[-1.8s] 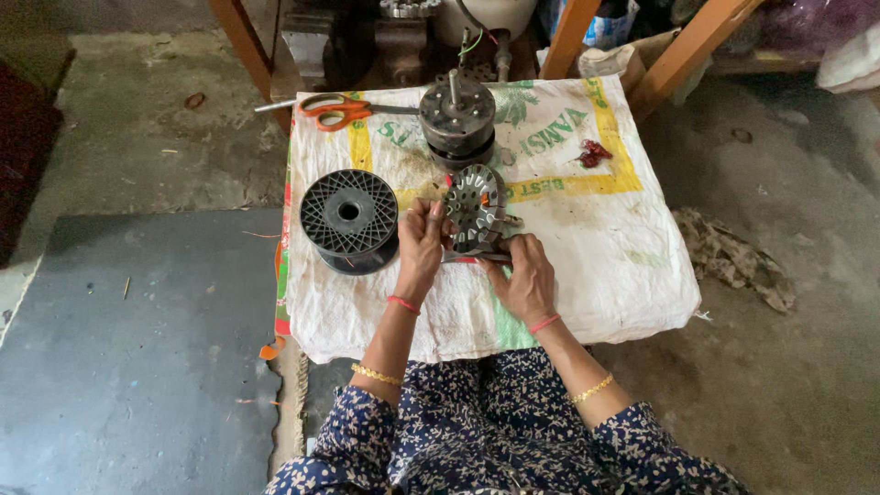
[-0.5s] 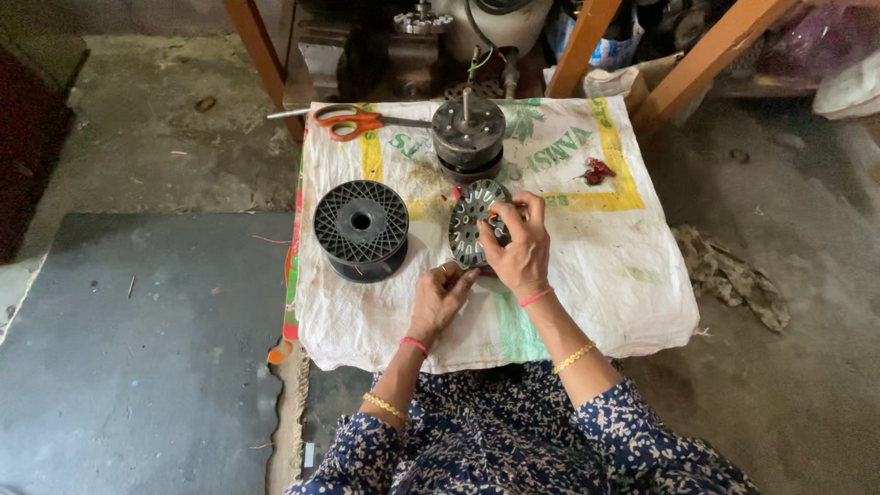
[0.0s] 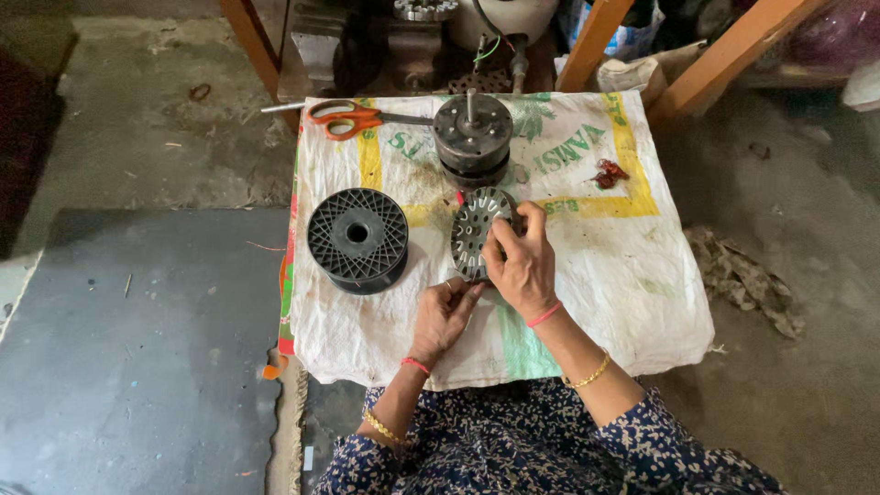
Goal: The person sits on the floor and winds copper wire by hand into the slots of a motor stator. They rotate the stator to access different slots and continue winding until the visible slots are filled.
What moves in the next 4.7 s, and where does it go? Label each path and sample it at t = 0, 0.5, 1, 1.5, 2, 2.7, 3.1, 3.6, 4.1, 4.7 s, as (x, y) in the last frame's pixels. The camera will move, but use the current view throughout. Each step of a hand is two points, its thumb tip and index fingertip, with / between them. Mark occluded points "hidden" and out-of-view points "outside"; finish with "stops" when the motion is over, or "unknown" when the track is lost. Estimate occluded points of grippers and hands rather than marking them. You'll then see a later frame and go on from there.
thin copper wire: (478, 268) (481, 274) (480, 279) (475, 281) (478, 282) (509, 229) (514, 225) (502, 193) (497, 197) (489, 231)
left hand: (481, 290)/(472, 299) (484, 286)/(473, 299) (484, 289)/(472, 302) (482, 292)/(473, 309) (480, 294)/(476, 289) (501, 220)/(490, 224) (496, 216)/(491, 223) (485, 162)/(486, 185) (475, 174)/(474, 195) (464, 227)/(451, 243)
right hand: (490, 235)/(494, 223) (497, 215)/(533, 195) (496, 220)/(523, 204) (493, 225)/(530, 199) (487, 281)/(480, 259) (521, 236)/(522, 232) (521, 236)/(522, 234) (520, 220)/(518, 222) (517, 219)/(516, 221) (534, 230)/(534, 229)

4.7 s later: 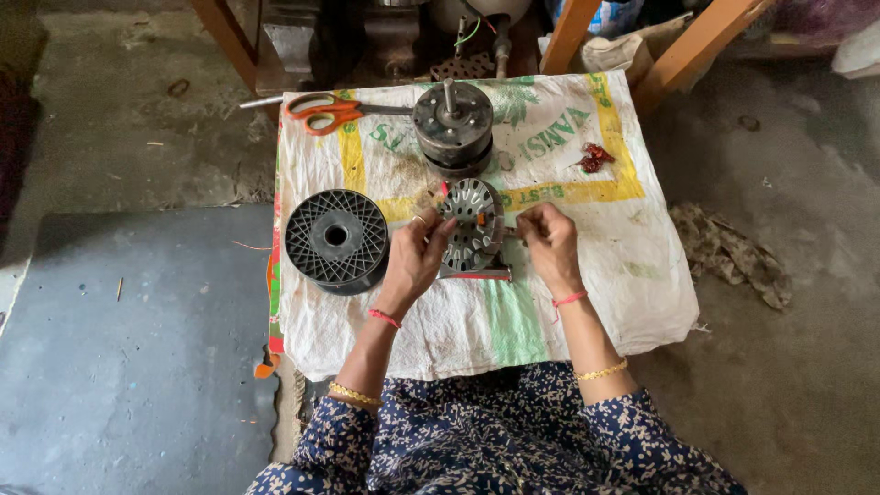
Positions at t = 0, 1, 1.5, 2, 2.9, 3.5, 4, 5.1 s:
thin copper wire: (474, 224) (499, 231) (501, 226) (480, 190) (440, 213) (446, 261) (490, 236) (507, 217)
left hand: (448, 221)/(436, 238) (484, 223)/(476, 233) (481, 210)/(473, 221) (452, 159)/(457, 181) (428, 214)/(424, 235) (416, 242)/(431, 255) (469, 221)/(468, 230) (472, 189)/(485, 204)
right hand: (521, 221)/(521, 220) (509, 243)/(510, 245) (513, 233)/(514, 231) (508, 217)/(510, 221) (502, 225)/(500, 218) (465, 272)/(466, 257) (499, 255)/(506, 255) (524, 223)/(533, 225)

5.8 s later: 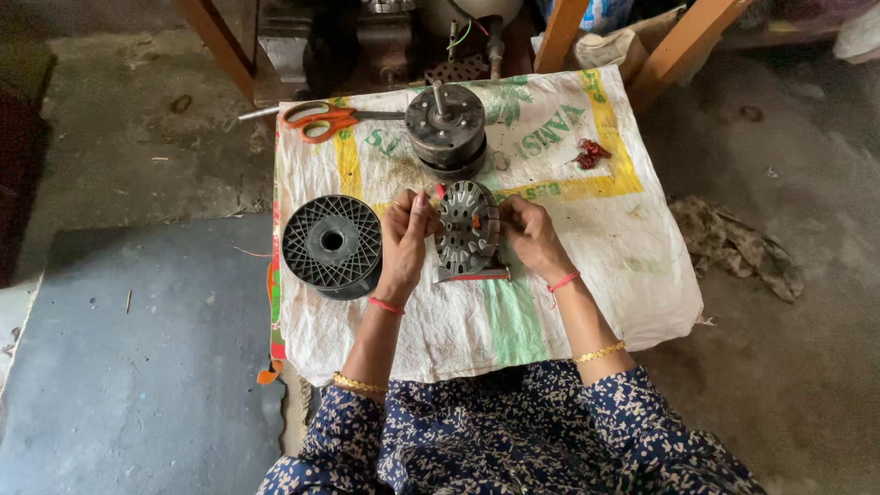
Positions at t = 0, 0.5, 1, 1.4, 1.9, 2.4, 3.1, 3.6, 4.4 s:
thin copper wire: (440, 206) (444, 258) (453, 248) (492, 228) (492, 231) (499, 232) (469, 192) (445, 226) (446, 264)
left hand: (422, 194)/(424, 215) (406, 245)/(419, 269) (426, 218)/(450, 231) (467, 223)/(460, 235) (472, 220)/(463, 233) (486, 238)/(467, 244) (433, 172)/(439, 189) (429, 226)/(421, 241) (439, 225)/(454, 239)
right hand: (502, 227)/(498, 218) (491, 242)/(490, 240) (470, 261)/(473, 260) (506, 231)/(509, 234) (505, 235)/(512, 236) (517, 227)/(521, 228) (504, 214)/(505, 217) (507, 223)/(511, 226) (457, 279)/(452, 272)

